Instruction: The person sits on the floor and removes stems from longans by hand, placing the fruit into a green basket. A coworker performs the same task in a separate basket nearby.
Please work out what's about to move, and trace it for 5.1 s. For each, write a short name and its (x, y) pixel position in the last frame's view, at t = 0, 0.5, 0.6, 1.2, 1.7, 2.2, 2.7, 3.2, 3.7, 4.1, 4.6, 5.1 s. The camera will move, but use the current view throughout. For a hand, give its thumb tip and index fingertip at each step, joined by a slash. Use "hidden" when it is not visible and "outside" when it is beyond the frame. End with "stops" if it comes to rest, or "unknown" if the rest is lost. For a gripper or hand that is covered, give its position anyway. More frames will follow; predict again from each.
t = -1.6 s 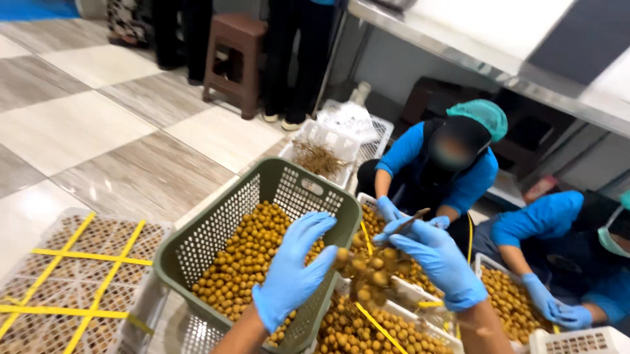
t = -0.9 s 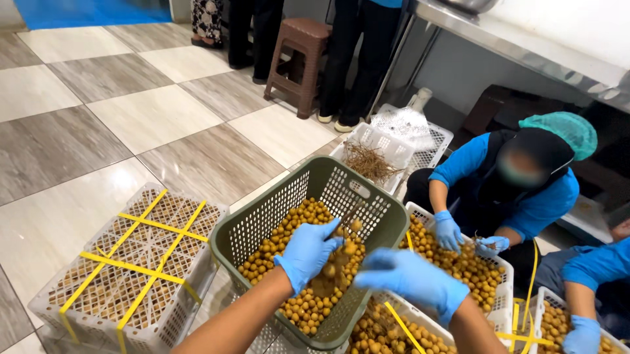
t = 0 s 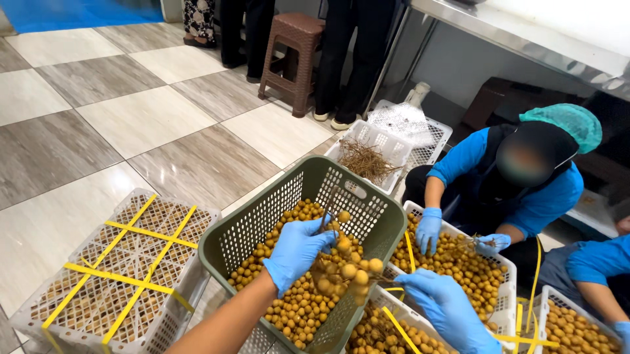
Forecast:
longan branch with long woody stem: (330, 254) (314, 239) (311, 241) (312, 255) (299, 251) (308, 255) (308, 261) (304, 264) (294, 268) (286, 263) (286, 261) (279, 257)
small longan cluster: (362, 273) (400, 288) (415, 313) hidden hidden hidden hidden hidden hidden hidden hidden hidden
left hand: (334, 234)/(338, 227) (309, 212)/(315, 211) (311, 216)/(318, 213) (312, 233)/(322, 230) (310, 240)/(312, 235) (318, 236)/(320, 239) (316, 246)/(314, 246) (311, 245)/(313, 242) (315, 251)/(310, 258) (305, 240)/(305, 246) (300, 229)/(300, 237) (293, 216)/(298, 230)
right hand: (408, 293)/(399, 282) (452, 303)/(443, 296) (457, 324)/(450, 319) (386, 270)/(379, 260) (320, 243)/(320, 231) (334, 250)/(331, 238) (321, 254)/(321, 246) (321, 258)/(322, 244) (325, 259)/(321, 247) (318, 269)/(310, 252) (314, 268)/(311, 261) (304, 276)/(298, 257)

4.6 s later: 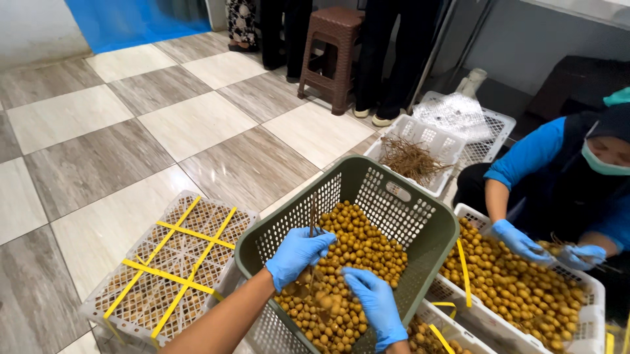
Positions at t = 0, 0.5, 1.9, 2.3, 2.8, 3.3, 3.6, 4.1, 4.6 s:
longan branch with long woody stem: (315, 270) (307, 266) (322, 274) (325, 273) (328, 276) (324, 277) (323, 276) (332, 275) (333, 274)
left hand: (330, 235)/(330, 245) (321, 222)/(327, 238) (328, 245)/(331, 260) (339, 259)/(332, 270) (346, 265)/(342, 275) (341, 259)/(338, 268) (340, 257)/(338, 267) (342, 264)/(345, 256) (341, 256)/(339, 261)
right hand: (346, 279)/(344, 270) (334, 288)/(329, 265) (337, 274)/(340, 259) (342, 272)/(347, 257) (354, 272)/(345, 263) (354, 279)/(350, 262) (338, 283)/(335, 272) (351, 276)/(349, 264) (366, 269)/(358, 259)

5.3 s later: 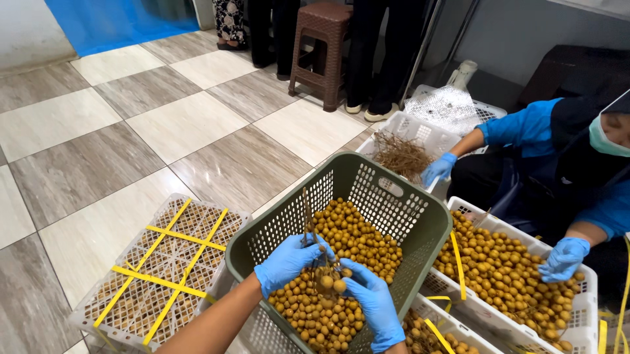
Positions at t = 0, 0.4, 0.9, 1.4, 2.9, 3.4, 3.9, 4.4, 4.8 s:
longan branch with long woody stem: (324, 265) (320, 263) (323, 265) (321, 270) (328, 261) (328, 263) (319, 253) (327, 262) (334, 259)
left hand: (322, 246)/(327, 253) (320, 243)/(324, 249) (325, 245)/(327, 253) (326, 250)/(327, 256) (334, 245)/(324, 246) (335, 246)/(327, 247) (324, 234)/(321, 239) (334, 242)/(325, 244) (339, 248)/(329, 248)
right hand: (344, 280)/(343, 262) (344, 280)/(343, 267) (354, 276)/(350, 255) (337, 285)/(334, 274) (337, 273)/(341, 259) (340, 275)/(333, 267) (342, 276)/(341, 256) (336, 275)/(345, 258) (349, 266)/(350, 257)

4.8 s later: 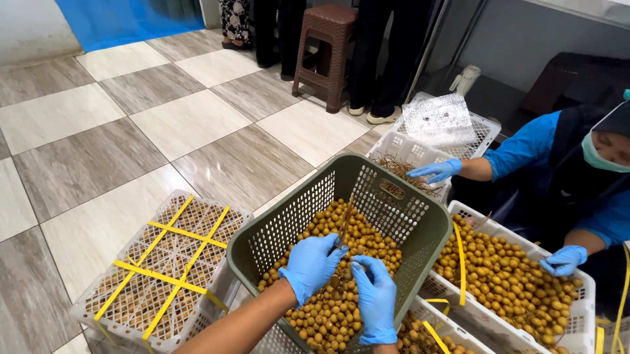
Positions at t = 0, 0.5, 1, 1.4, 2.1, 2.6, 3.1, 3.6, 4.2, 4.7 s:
longan branch with long woody stem: (339, 260) (330, 254) (318, 259) (318, 260) (315, 255) (325, 257) (327, 256) (323, 256) stops
left hand: (345, 248)/(335, 248) (327, 229)/(331, 239) (322, 221)/(322, 237) (326, 215)/(320, 235) (330, 222)/(313, 244) (338, 238)/(337, 250) (343, 255)/(343, 257) (337, 255)/(339, 257) (334, 244)/(336, 248) (334, 241)/(334, 246)
right hand: (354, 266)/(355, 258) (353, 276)/(344, 262) (335, 285)/(336, 272) (341, 278)/(333, 270) (348, 267)/(345, 257) (338, 271)/(338, 257) (361, 266)/(356, 251) (342, 282)/(338, 267) (359, 267)/(354, 256) (342, 276)/(343, 263)

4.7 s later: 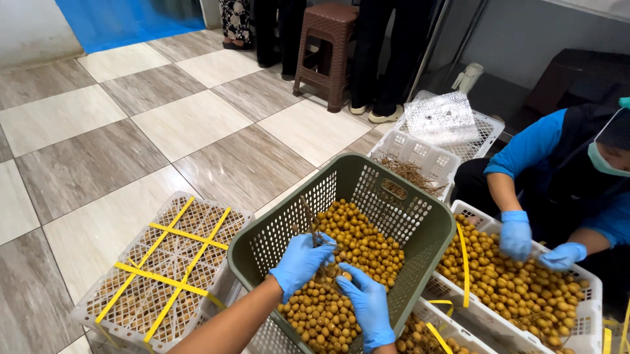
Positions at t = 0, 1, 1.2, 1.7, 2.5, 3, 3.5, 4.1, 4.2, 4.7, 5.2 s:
longan branch with long woody stem: (321, 256) (324, 249) (315, 246) (323, 247) (319, 243) (319, 248) (318, 250) (319, 259) (320, 257) (317, 260) (313, 253)
left hand: (333, 244)/(333, 248) (336, 238)/(337, 245) (331, 237)/(333, 241) (337, 240)/(339, 245) (329, 229)/(336, 234) (333, 246)/(334, 257) (334, 257)/(333, 259) (328, 264)/(322, 271) (332, 262)/(325, 271) (337, 276)/(337, 276) (335, 260)/(334, 266)
right hand: (342, 278)/(342, 265) (349, 273)/(349, 269) (351, 278)/(351, 258) (344, 273)/(343, 264) (347, 272)/(342, 256) (356, 271)/(362, 254) (356, 272)/(360, 260) (338, 276)/(340, 260) (339, 275)/(342, 259) (356, 274)/(345, 264) (346, 275)/(340, 263)

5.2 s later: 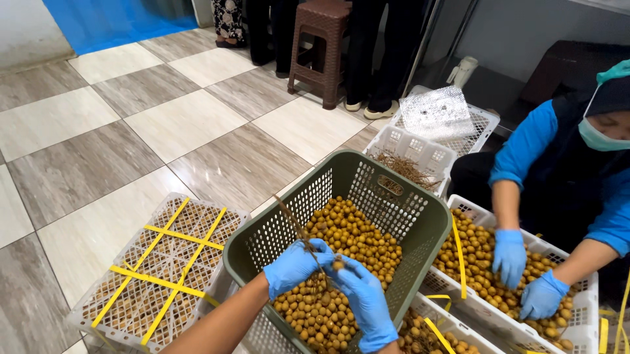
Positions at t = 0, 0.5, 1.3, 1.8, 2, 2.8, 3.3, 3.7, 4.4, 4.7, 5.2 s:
longan branch with long woody stem: (311, 250) (331, 256) (310, 239) (313, 242) (313, 242) (309, 235) (348, 238) (440, 146) hidden hidden hidden
left hand: (333, 257)/(332, 263) (341, 257)/(339, 259) (326, 235)/(327, 240) (332, 236)/(335, 239) (332, 235)/(335, 239) (332, 236)/(335, 242) (356, 249)/(335, 232) (340, 248)/(323, 233) (336, 267)/(326, 248) (335, 269)/(325, 253) (333, 276)/(327, 256)
right hand: (344, 271)/(338, 259) (348, 263)/(346, 264) (343, 277)/(338, 268) (339, 278)/(336, 259) (339, 278)/(334, 259) (357, 278)/(363, 246) (356, 268)/(359, 250) (443, 176)/(450, 174) (422, 346)/(421, 337) outside/(418, 351) outside

